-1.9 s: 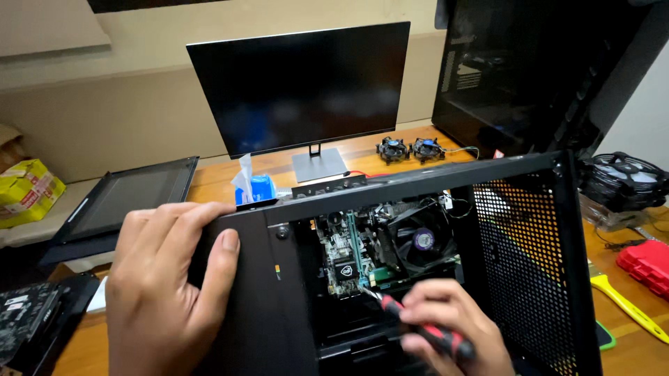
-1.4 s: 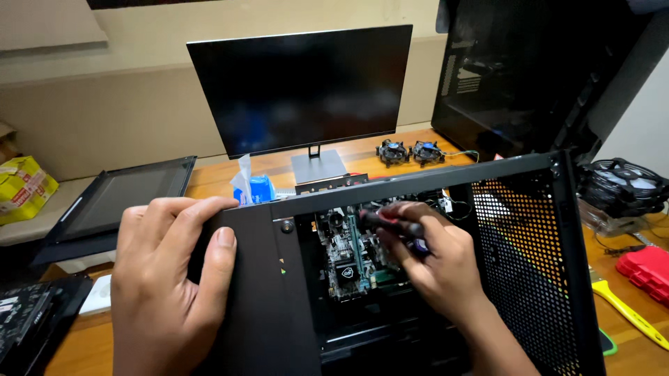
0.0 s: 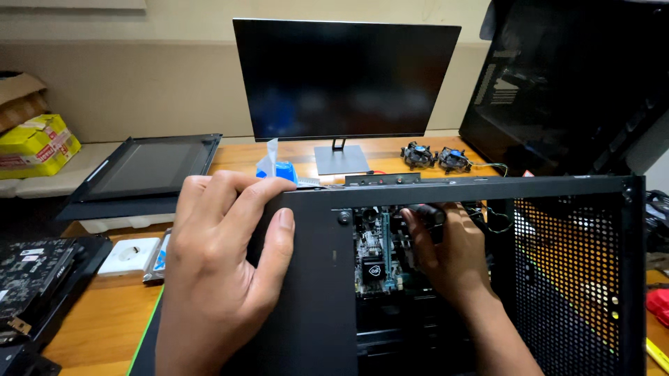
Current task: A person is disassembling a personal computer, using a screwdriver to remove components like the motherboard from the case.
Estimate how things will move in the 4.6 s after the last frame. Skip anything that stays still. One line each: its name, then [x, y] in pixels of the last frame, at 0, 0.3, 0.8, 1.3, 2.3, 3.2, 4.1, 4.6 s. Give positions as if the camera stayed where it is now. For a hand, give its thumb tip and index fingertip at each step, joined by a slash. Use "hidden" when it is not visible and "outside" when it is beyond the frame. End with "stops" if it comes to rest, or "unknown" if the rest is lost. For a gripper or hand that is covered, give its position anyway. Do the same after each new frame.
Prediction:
red and black screwdriver: [424, 214] [426, 214] [424, 211] [423, 210] [416, 198] [402, 188] stops
open black computer case: [416, 303] [414, 305] [412, 306] [409, 308] [430, 300] [422, 288] stops
left hand: [285, 213]/[290, 186] [284, 215]/[288, 188] [285, 215]/[290, 188] [286, 214]/[293, 185] [299, 196]/[301, 174] [299, 183]/[299, 172] [303, 182]/[299, 168] [303, 185]/[304, 167]
right hand: [408, 218]/[424, 214] [409, 218]/[424, 224] [409, 216]/[430, 209] [405, 216]/[443, 219] [409, 208]/[438, 195] [402, 197]/[422, 187] [403, 200]/[418, 190] [409, 195]/[431, 198]

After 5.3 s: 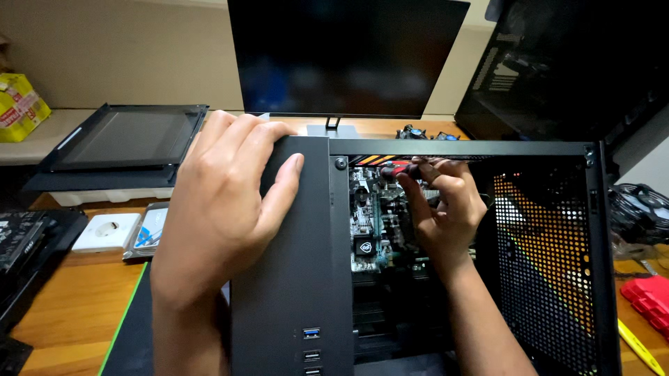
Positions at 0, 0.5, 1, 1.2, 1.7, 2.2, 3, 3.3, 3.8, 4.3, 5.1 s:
red and black screwdriver: [400, 169] [402, 170] [400, 172] [399, 172] [400, 172] [401, 172] [401, 175] [403, 182] [411, 279] [402, 300] [387, 301]
left hand: [300, 159]/[294, 140] [299, 160]/[293, 143] [300, 161]/[297, 139] [301, 161]/[298, 140] [299, 161]/[295, 140] [298, 163]/[290, 143] [294, 163]/[291, 142] [295, 159]/[293, 142] [286, 162]/[294, 145] stops
right hand: [404, 177]/[426, 179] [406, 176]/[426, 177] [405, 177]/[429, 183] [404, 178]/[428, 182] [405, 179]/[430, 185] [405, 178]/[427, 180] [396, 182]/[413, 171] [389, 191]/[399, 172] [388, 278]/[392, 262] [381, 296]/[379, 281] [368, 298]/[366, 288]

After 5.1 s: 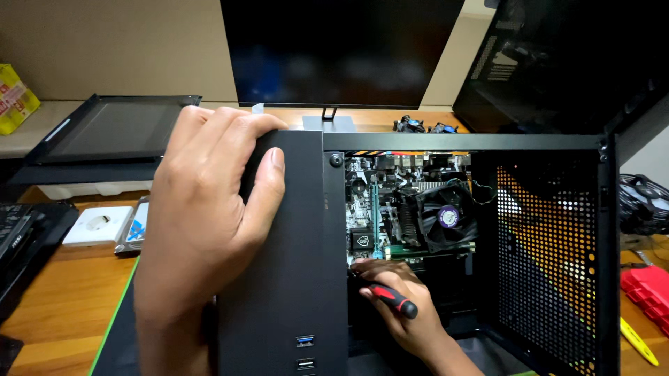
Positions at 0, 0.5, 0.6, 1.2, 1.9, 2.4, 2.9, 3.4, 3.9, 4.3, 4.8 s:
red and black screwdriver: [384, 294] [378, 297] [376, 297] [372, 307] [369, 303] [366, 299] [364, 296] [363, 291] [369, 310] [361, 290] [358, 286]
open black computer case: [410, 266] [408, 267] [408, 266] [406, 267] [406, 263] [399, 262] [391, 261] [399, 261] [400, 255] [397, 249] [394, 251]
left hand: [276, 155]/[281, 134] [277, 153]/[285, 133] [276, 152]/[285, 132] [275, 151]/[283, 131] [276, 155]/[280, 130] [274, 158]/[273, 135] [275, 164]/[271, 140] stops
right hand: [365, 291]/[363, 280] [362, 295]/[360, 279] [364, 296]/[360, 280] [361, 309]/[366, 291] [359, 309]/[367, 293] [356, 306]/[372, 295] [358, 311]/[365, 295] [363, 310]/[369, 300] [374, 334]/[370, 322] [352, 302]/[367, 293] [368, 301]/[368, 301]

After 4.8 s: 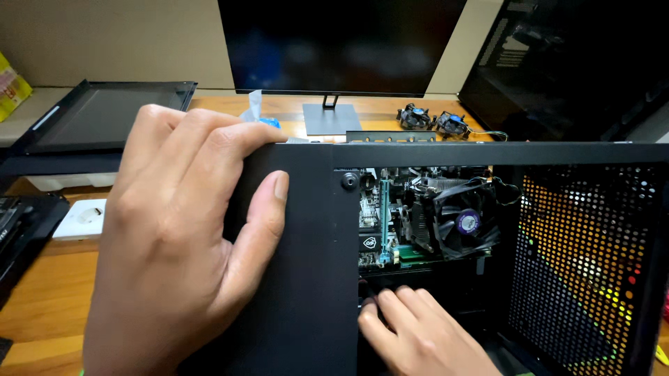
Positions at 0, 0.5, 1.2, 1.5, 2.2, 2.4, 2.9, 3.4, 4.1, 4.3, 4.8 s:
red and black screwdriver: [368, 296] [379, 294] [373, 291] [370, 291] [374, 286] [374, 287] [371, 286] [378, 300] [380, 332] stops
right hand: [379, 313]/[379, 312] [371, 313]/[393, 303] [382, 317]/[375, 300] [376, 313]/[377, 296] [390, 315]/[372, 297] [374, 307]/[378, 286] [383, 316]/[370, 298] [384, 317]/[380, 297] [375, 340]/[376, 320] [375, 333]/[378, 318] [372, 332]/[375, 311]

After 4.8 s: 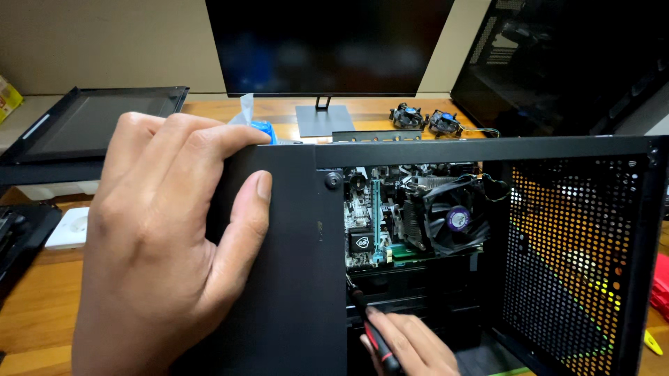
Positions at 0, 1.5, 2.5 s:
red and black screwdriver: [371, 328] [359, 307] [368, 315]
right hand: [365, 332]/[367, 311] [356, 332]/[355, 315] [364, 342]/[382, 337]

